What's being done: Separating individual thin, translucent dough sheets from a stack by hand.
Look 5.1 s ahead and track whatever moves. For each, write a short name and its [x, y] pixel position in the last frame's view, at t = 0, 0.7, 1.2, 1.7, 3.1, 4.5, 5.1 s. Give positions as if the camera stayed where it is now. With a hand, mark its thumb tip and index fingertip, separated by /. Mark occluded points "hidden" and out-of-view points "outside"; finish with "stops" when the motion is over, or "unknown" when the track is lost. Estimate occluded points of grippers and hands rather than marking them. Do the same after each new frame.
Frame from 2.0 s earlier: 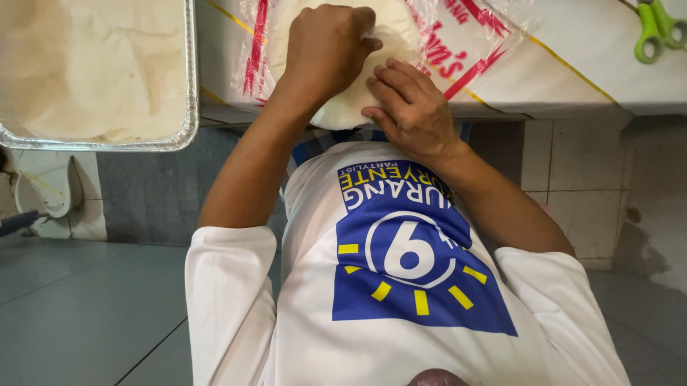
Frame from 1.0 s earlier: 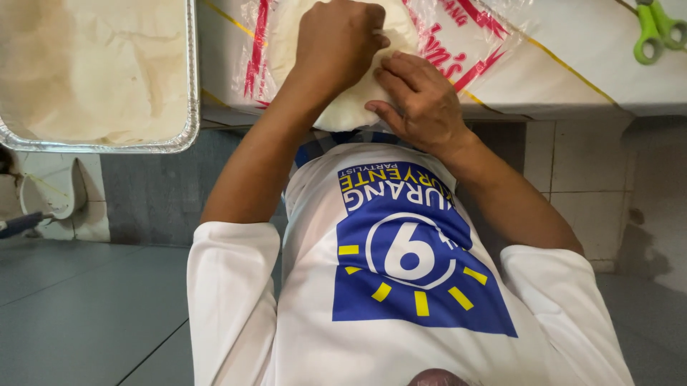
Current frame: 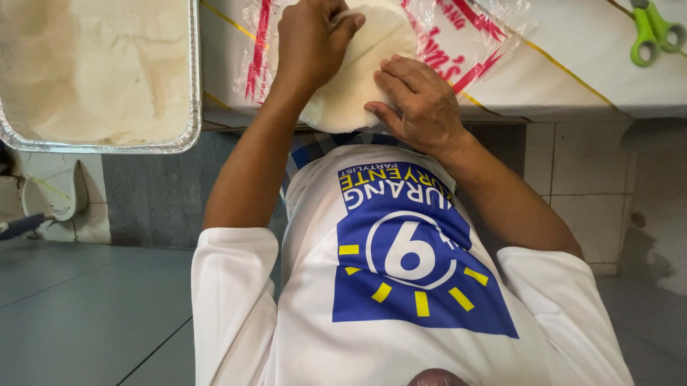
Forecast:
thin translucent dough sheet: [346, 59] [341, 61] [341, 54] [334, 49] [316, 35] [314, 46] [310, 44]
left hand: [360, 16]/[342, 35] [359, 17]/[337, 33] [343, 10]/[323, 30] [346, 21]/[319, 34] [307, 19]/[288, 15] [343, 29]/[349, 9] [343, 27]/[334, 16]
right hand: [364, 105]/[378, 74] [361, 89]/[372, 61] [361, 88]/[372, 63] [359, 84]/[371, 60] [338, 73]/[339, 48] [341, 70]/[345, 43] [339, 69]/[339, 44]

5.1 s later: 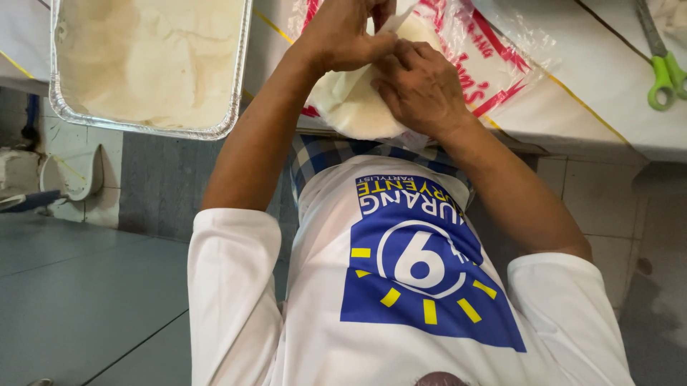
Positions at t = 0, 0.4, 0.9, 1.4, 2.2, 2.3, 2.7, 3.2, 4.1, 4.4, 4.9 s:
thin translucent dough sheet: [352, 54] [350, 60] [351, 52] [336, 44] [317, 47] [315, 47] [304, 46] [287, 46] [289, 50] [381, 75] [374, 77]
left hand: [384, 41]/[378, 31] [389, 54]/[385, 44] [383, 42]/[364, 29] [334, 22]/[321, 27] [305, 20]/[272, 32] [303, 21]/[272, 33] [288, 14]/[262, 28] outside/[232, 19] outside [402, 33]/[406, 43] [377, 114]/[371, 84]
right hand: [375, 79]/[378, 57] [377, 79]/[387, 63] [374, 80]/[378, 56] [373, 80]/[372, 56] [375, 81]/[374, 55] [375, 81]/[374, 56] [375, 80]/[374, 57] [375, 82]/[374, 55] [374, 78]/[363, 59] [438, 61]/[393, 55] [406, 119]/[402, 90]

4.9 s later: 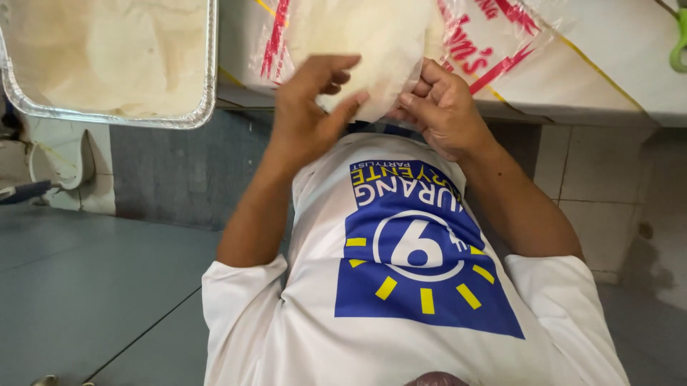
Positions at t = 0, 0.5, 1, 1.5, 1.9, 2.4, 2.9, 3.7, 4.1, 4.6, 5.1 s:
thin translucent dough sheet: [360, 51] [357, 50] [345, 49] [353, 58] [339, 68] [334, 71] [331, 69] [332, 80] [329, 81] [332, 85] [333, 85]
left hand: [365, 95]/[356, 61] [363, 142]/[364, 134] [348, 109]/[326, 82] [336, 98]/[314, 70] [333, 97]/[315, 64] [330, 101]/[310, 68] [329, 105]/[309, 81] [310, 93]/[308, 91] [313, 96]/[315, 100] [337, 109]/[322, 104] [336, 114]/[324, 103]
right hand: [398, 97]/[393, 64] [393, 73]/[405, 46] [360, 102]/[372, 76] [388, 102]/[404, 92] [344, 109]/[340, 85] [342, 93]/[338, 79] [332, 84]/[332, 81] [327, 108]/[325, 95] [327, 87]/[331, 92] [328, 95]/[332, 96] [336, 87]/[339, 89]

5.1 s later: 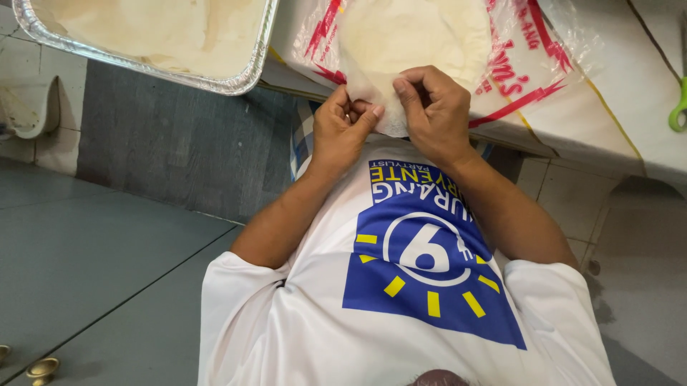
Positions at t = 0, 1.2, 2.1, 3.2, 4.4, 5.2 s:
thin translucent dough sheet: [391, 79] [390, 85] [390, 91] [398, 81] [396, 86] [429, 69]
left hand: [382, 108]/[372, 96] [369, 89]/[366, 91] [369, 91]/[370, 101] [379, 79]/[380, 84] [366, 88]/[367, 93] [408, 73]/[404, 77]
right hand: [399, 81]/[398, 85] [381, 91]/[386, 95] [377, 89]/[384, 77] [388, 72]/[389, 61] [403, 98]/[402, 73] [449, 81]/[476, 66]

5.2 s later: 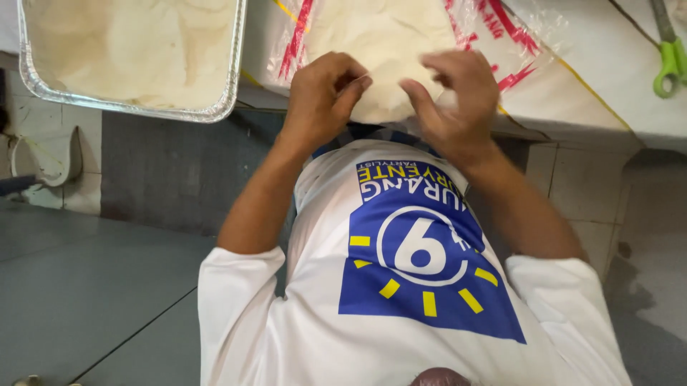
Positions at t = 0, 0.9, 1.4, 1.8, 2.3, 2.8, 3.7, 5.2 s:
thin translucent dough sheet: [384, 73] [402, 81] [414, 89] [422, 93] [418, 91] [421, 88] [406, 77] [396, 73]
left hand: [365, 79]/[363, 84] [385, 74]/[383, 78] [410, 80]/[408, 88] [418, 86]/[414, 86] [409, 75]/[405, 82] [421, 80]/[412, 82] [389, 62]/[383, 76] [390, 53]/[383, 60]
right hand: [402, 82]/[422, 64] [415, 86]/[422, 87] [419, 83]/[428, 95] [429, 79]/[434, 87] [434, 89]/[437, 97] [424, 100]/[429, 106] [427, 67]/[432, 88] [412, 65]/[415, 77]

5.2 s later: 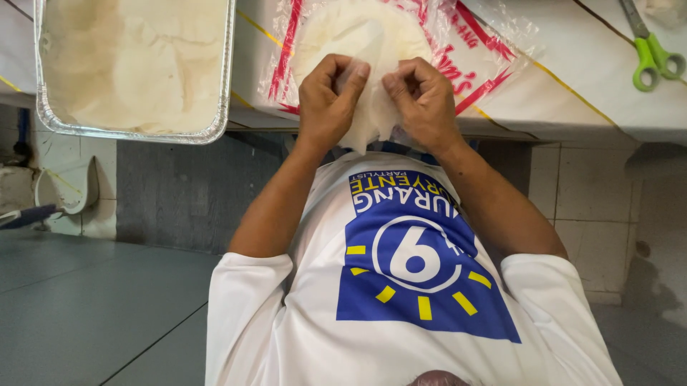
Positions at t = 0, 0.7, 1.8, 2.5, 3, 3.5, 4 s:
thin translucent dough sheet: [371, 86] [362, 64] [359, 68] [370, 72] [374, 72] [371, 77] [379, 82]
left hand: [363, 68]/[359, 75] [350, 29]/[350, 42] [338, 43]/[338, 62] [360, 50]/[345, 71] [359, 49]/[343, 73] [367, 54]/[354, 63] [378, 53]/[374, 66]
right hand: [386, 77]/[390, 88] [361, 29]/[371, 42] [369, 34]/[375, 44] [377, 55]/[391, 71] [384, 56]/[392, 67] [379, 67]/[387, 75] [384, 70]/[393, 64]

